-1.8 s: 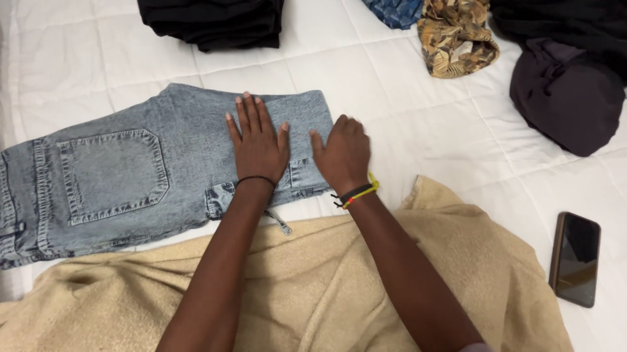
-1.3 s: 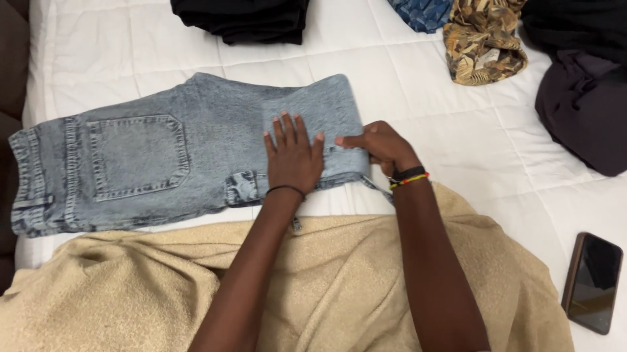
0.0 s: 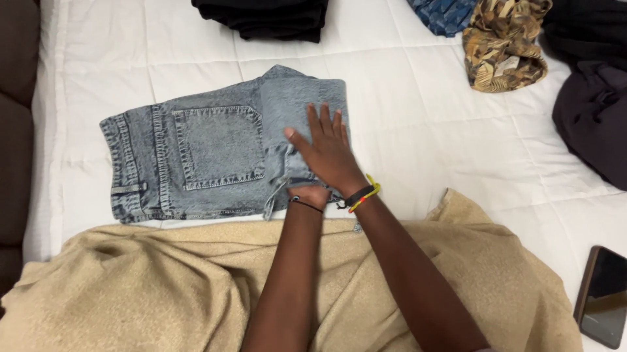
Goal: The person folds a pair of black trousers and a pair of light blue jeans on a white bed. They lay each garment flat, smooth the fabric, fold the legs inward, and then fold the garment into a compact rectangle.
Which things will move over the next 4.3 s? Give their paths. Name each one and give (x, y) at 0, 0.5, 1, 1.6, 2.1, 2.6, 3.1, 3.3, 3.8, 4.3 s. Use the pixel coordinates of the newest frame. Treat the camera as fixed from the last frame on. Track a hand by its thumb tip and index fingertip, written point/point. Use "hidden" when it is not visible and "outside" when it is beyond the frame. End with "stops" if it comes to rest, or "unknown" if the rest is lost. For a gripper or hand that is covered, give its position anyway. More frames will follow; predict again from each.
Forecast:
light blue jeans: (233, 149) (229, 149) (229, 150) (230, 150) (227, 150) (232, 150) (281, 142) (258, 135) (230, 144) (215, 149)
left hand: (276, 151)/(304, 128) (283, 143)/(283, 147) (300, 120)/(278, 102) (287, 134)/(273, 108) (285, 134)/(269, 108) (294, 129)/(273, 104) (339, 118)/(312, 93) (238, 107)/(266, 102) (187, 115)/(223, 111) (188, 147)/(154, 145)
right hand: (287, 137)/(311, 104) (288, 151)/(299, 117) (291, 161)/(295, 119) (296, 112)/(312, 82) (319, 162)/(341, 133) (329, 157)/(344, 157) (370, 138)/(391, 131) (295, 144)/(309, 118) (253, 172)/(272, 123) (223, 193)/(242, 141)

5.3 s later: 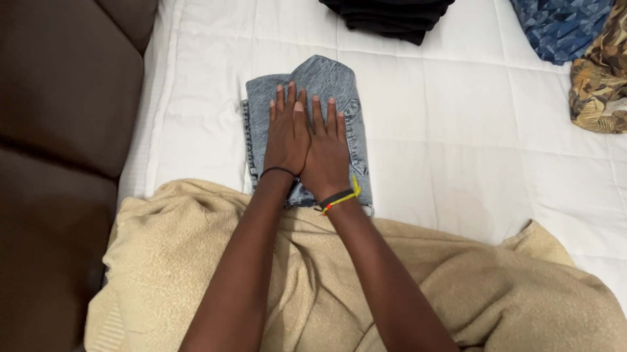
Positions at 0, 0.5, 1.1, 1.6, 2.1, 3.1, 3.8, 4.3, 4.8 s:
light blue jeans: (306, 132) (296, 134) (294, 136) (304, 144) (306, 143) (276, 80) (225, 3) stops
black trousers: (387, 5) (387, 5) (387, 5) (387, 5) (387, 5) (387, 5) (387, 5) outside outside
left hand: (302, 104)/(301, 86) (310, 121)/(302, 94) (300, 121)/(282, 88) (312, 128)/(295, 98) (312, 126)/(293, 93) (265, 64)/(244, 58) outside outside outside
right hand: (293, 142)/(303, 100) (307, 121)/(309, 90) (316, 137)/(326, 107) (313, 122)/(324, 88) (344, 203)/(337, 172) (382, 147)/(369, 134) (383, 149)/(379, 142) (392, 147)/(386, 139) (452, 127)/(397, 128)

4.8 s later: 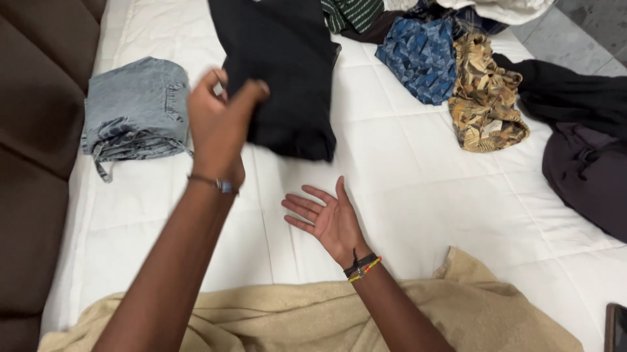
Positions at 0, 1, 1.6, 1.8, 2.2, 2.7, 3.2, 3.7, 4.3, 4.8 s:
black trousers: (282, 73) (322, 206) (267, 216) (266, 220) (259, 245) (262, 235) (266, 230) (276, 224) (274, 221) (287, 215)
left hand: (262, 89)/(241, 90) (278, 181)/(255, 174) (207, 224)/(205, 222) (150, 259)/(146, 252) (170, 232)/(162, 239) (137, 227)/(124, 220) (126, 232)/(113, 239) (76, 222)/(66, 225) (99, 228)/(78, 228) (34, 230)/(20, 230)
right hand: (343, 176)/(302, 187) (333, 195)/(357, 188) (342, 209)/(331, 183) (401, 195)/(397, 187) (316, 220)/(350, 198) (386, 180)/(391, 170) (361, 191)/(390, 188) (499, 161)/(502, 160) (404, 194)/(432, 187) (569, 162)/(571, 151)

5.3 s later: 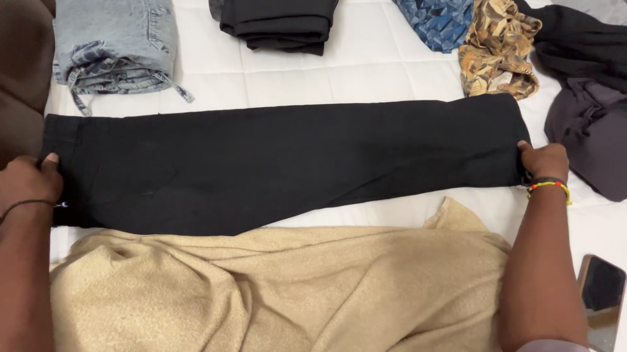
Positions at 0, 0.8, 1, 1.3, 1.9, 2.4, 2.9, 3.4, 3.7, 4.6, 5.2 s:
black trousers: (289, 161) (318, 155) stops
left hand: (53, 158)/(40, 172) (106, 136)/(77, 138) (284, 157)/(277, 130) (285, 157)/(271, 130) (284, 157)/(266, 129) (424, 152)/(421, 122) (421, 153)/(419, 123) (303, 140)/(283, 112) (237, 131)/(198, 113) (340, 161)/(329, 130) (336, 162)/(325, 132)
right hand: (519, 144)/(539, 157) (509, 115)/(527, 114) (301, 149)/(301, 126) (303, 155)/(316, 124) (431, 145)/(455, 116) (434, 139)/(454, 111) (434, 129)/(441, 102) (458, 130)/(470, 109) (458, 129)/(469, 108) (387, 137)/(396, 135) (341, 155)/(354, 126)

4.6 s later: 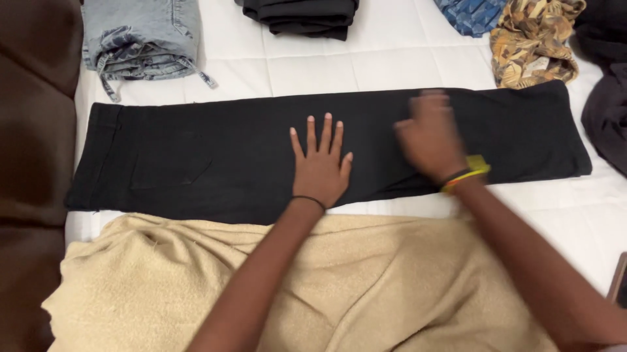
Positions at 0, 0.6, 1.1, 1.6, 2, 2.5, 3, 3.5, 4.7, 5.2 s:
black trousers: (331, 152) (331, 152) (331, 152) (331, 152) (331, 152) (331, 152) (320, 158) (299, 150) (276, 159) (294, 152)
left hand: (350, 156)/(339, 122) (346, 156)/(335, 124) (347, 156)/(336, 124) (348, 157)/(338, 123) (410, 157)/(404, 121) (415, 162)/(404, 126) (415, 164)/(405, 127) (409, 155)/(405, 125) (488, 131)/(479, 107) (472, 107)/(456, 84)
right hand: (401, 130)/(411, 128) (351, 149)/(366, 118) (440, 128)/(463, 98) (517, 117)/(539, 98) (461, 114)/(475, 94) (475, 143)/(481, 114) (545, 136)/(589, 147) (442, 132)/(470, 121) (434, 139)/(447, 103) (485, 138)/(498, 142)

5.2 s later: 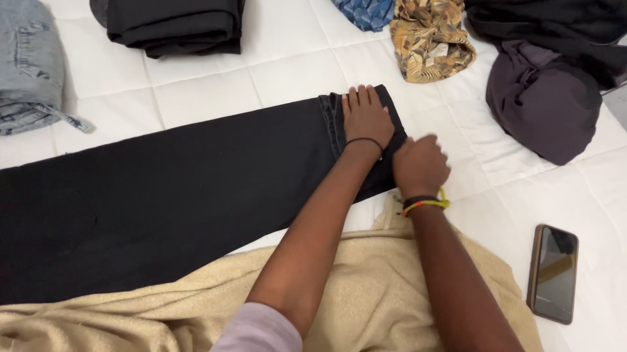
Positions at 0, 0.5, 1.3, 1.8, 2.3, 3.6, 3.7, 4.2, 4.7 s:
black trousers: (181, 198) (187, 196) (178, 200) (133, 214) (124, 213) (112, 212) (118, 212) stops
left hand: (386, 108)/(368, 85) (368, 71)/(364, 86) (318, 81)/(328, 95) (252, 116)/(258, 127) (298, 92)/(282, 77) (291, 149)/(286, 115) (284, 156)/(277, 123) (270, 133)/(239, 108) (268, 175)/(246, 145)
right hand: (401, 139)/(416, 139) (405, 140)/(414, 161) (387, 145)/(416, 137) (254, 238)/(278, 165) (316, 169)/(335, 190) (287, 159)/(299, 135) (271, 164)/(278, 134) (278, 162)/(292, 131) (261, 164)/(261, 134)

